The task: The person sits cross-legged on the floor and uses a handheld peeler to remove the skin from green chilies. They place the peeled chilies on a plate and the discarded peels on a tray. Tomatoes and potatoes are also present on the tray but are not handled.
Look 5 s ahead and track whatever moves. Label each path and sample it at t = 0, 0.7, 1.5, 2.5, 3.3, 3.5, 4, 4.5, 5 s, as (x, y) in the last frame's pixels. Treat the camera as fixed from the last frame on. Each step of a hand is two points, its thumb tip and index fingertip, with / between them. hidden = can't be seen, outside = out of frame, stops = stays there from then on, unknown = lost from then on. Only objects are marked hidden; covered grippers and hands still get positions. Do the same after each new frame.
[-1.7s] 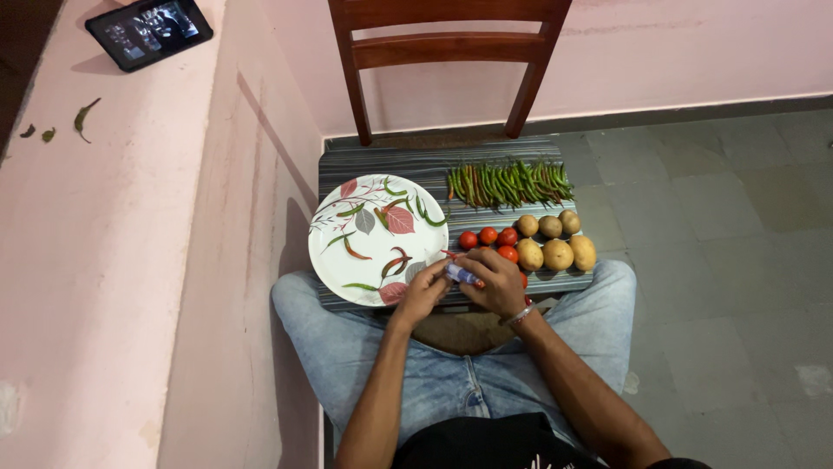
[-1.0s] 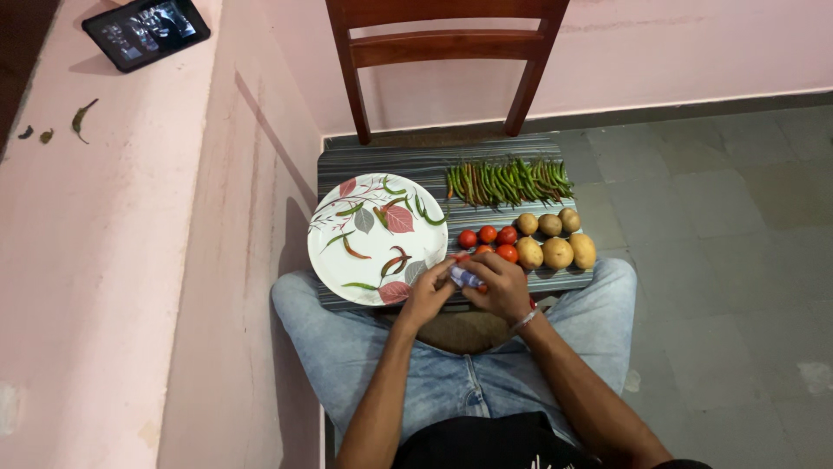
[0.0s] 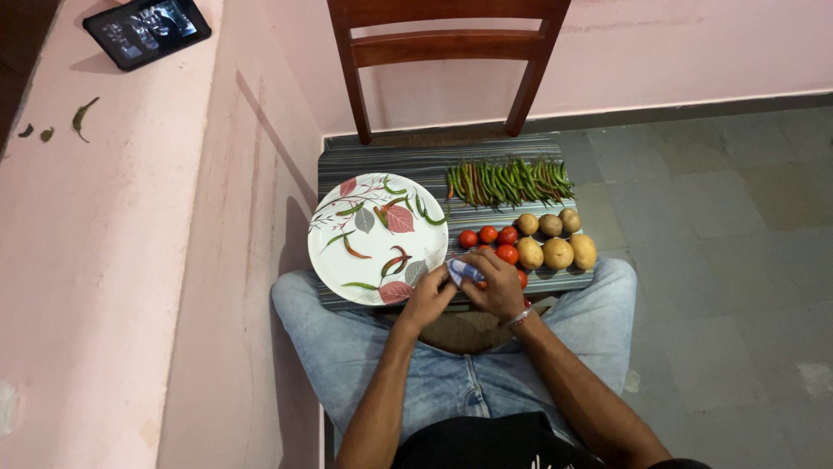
blue and white checked cloth: (463, 271) (465, 269) (463, 268) (451, 274) (462, 267) (456, 272) (467, 254) (471, 252) (464, 260)
reddish chili: hidden hidden (443, 264) (443, 254) (448, 262) (449, 264) (452, 268) (454, 272) (458, 290)
left hand: (456, 283)/(460, 273) (449, 269)/(458, 263) (441, 264)/(447, 248) (433, 260)/(442, 246) (448, 273)/(455, 265) (448, 272)/(457, 268) (446, 270)/(454, 261) (452, 274)/(459, 261) (457, 280)/(455, 255)
right hand: (462, 278)/(463, 257) (464, 275)/(464, 254) (462, 274)/(465, 253) (458, 280)/(451, 261) (467, 272)/(462, 251) (459, 280)/(453, 260) (466, 260)/(465, 240) (469, 258)/(469, 236) (465, 273)/(472, 248)

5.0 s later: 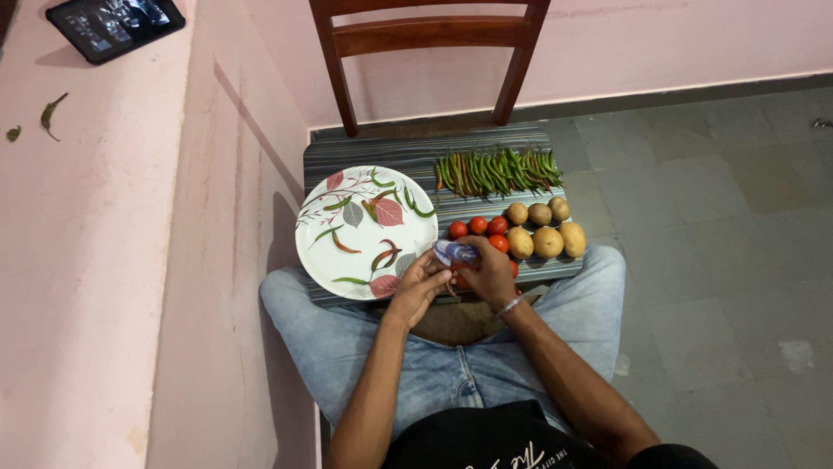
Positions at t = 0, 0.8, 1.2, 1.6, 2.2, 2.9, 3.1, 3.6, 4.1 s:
blue and white checked cloth: (454, 253) (419, 248) (419, 247) (417, 246) (418, 247) (419, 247) (420, 247) (427, 249) (435, 256)
reddish chili: (449, 283) (424, 284) (426, 280) (429, 278) (488, 197) hidden hidden hidden hidden
left hand: (447, 273)/(445, 248) (419, 261)/(405, 246) (419, 262)/(405, 248) (417, 261)/(405, 251) (418, 260)/(407, 251) (417, 259)/(406, 250) (416, 259)/(406, 249) (425, 261)/(414, 251) (434, 264)/(425, 258)
right hand: (456, 265)/(462, 240) (427, 308)/(431, 291) (433, 293)/(432, 280) (440, 284)/(440, 275) (493, 187)/(493, 176) (485, 140)/(492, 142) (483, 140)/(490, 144) (489, 135)/(495, 135) (440, 251)/(433, 231)

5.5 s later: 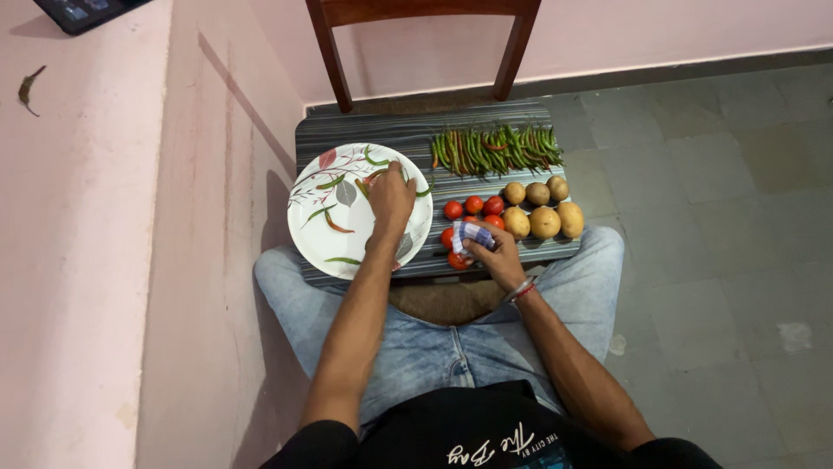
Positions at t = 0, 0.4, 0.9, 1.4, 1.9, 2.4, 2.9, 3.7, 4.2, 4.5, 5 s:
blue and white checked cloth: (471, 236) (471, 238) (471, 237) (467, 237) (467, 242) (456, 248) (463, 243) (459, 243) (451, 250) stops
curved green chili: (419, 193) (419, 193) (415, 187) (439, 219) (445, 218) (447, 220) (443, 218) (439, 237) (428, 223) (425, 217) (450, 228)
left hand: (414, 181)/(399, 172) (411, 187)/(400, 184) (400, 181)/(392, 181) (423, 229)/(423, 228) (442, 240)/(443, 239) (438, 241)/(438, 239) (436, 240)/(435, 238) (436, 242)/(436, 236) (431, 240)/(432, 238) (427, 239)/(420, 224) (436, 244)/(441, 234)
right hand: (465, 243)/(463, 227) (466, 243)/(463, 229) (465, 244)/(463, 228) (461, 246)/(462, 228) (461, 247)/(463, 226) (449, 253)/(451, 233) (454, 246)/(461, 225) (451, 249)/(455, 227) (443, 257)/(445, 235) stops

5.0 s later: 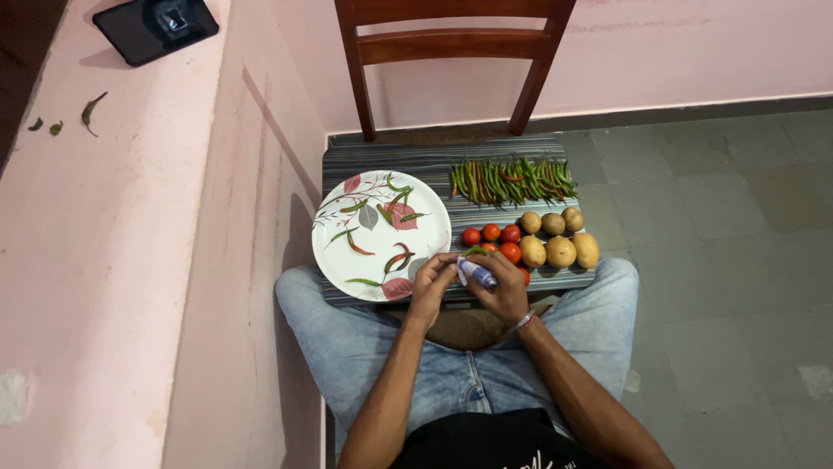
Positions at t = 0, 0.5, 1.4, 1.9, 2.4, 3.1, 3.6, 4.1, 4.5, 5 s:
blue and white checked cloth: (475, 272) (476, 270) (474, 265) (472, 270) (474, 265) (474, 262) (471, 267) (474, 265) (473, 268) (484, 257)
curved green chili: (474, 250) (470, 249) hidden hidden (462, 261) (458, 260) (458, 257) stops
right hand: (467, 278)/(471, 257) (470, 276)/(472, 254) (477, 270)/(468, 248) (470, 275)/(468, 253) (474, 269)/(472, 246) (474, 266)/(473, 245) (470, 272)/(468, 249) (472, 269)/(469, 247) (467, 272)/(469, 250) (477, 259)/(481, 240)

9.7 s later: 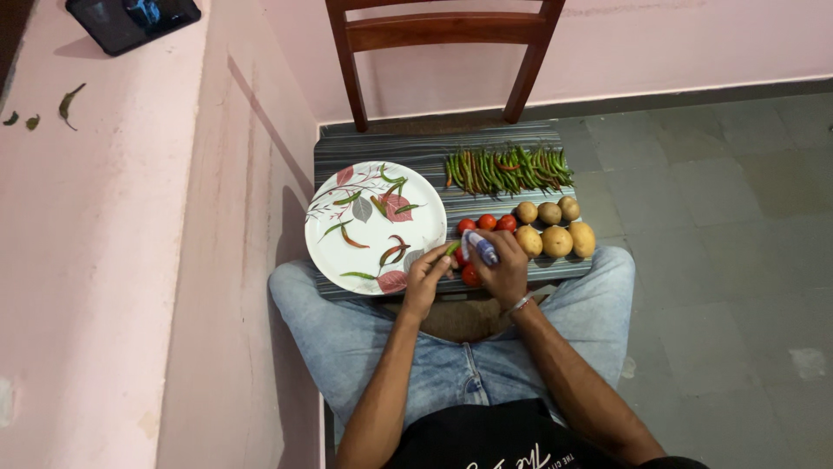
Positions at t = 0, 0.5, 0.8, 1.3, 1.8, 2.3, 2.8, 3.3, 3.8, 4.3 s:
blue and white checked cloth: (479, 246) (469, 257) (473, 252) (482, 249) (469, 261) (475, 258) (469, 260) (474, 257) (473, 262) (482, 253)
curved green chili: (452, 248) (448, 257) (450, 250) (436, 252) (454, 267) (450, 252) (450, 248) (449, 245) (454, 252) (460, 260)
left hand: (449, 259)/(456, 245) (452, 260)/(458, 248) (447, 258)/(457, 246) (432, 252)/(443, 236) (450, 264)/(462, 264) (446, 263)/(456, 254) (460, 282)/(468, 275) (453, 268)/(459, 249) (455, 279)/(459, 270) (453, 269)/(460, 253)
right hand: (470, 247)/(478, 231) (464, 258)/(470, 241) (469, 256)/(473, 236) (475, 250)/(483, 233) (471, 263)/(466, 243) (473, 261)/(475, 242) (466, 267)/(468, 244) (468, 261)/(469, 244) (466, 264)/(467, 249) (476, 252)/(475, 249)

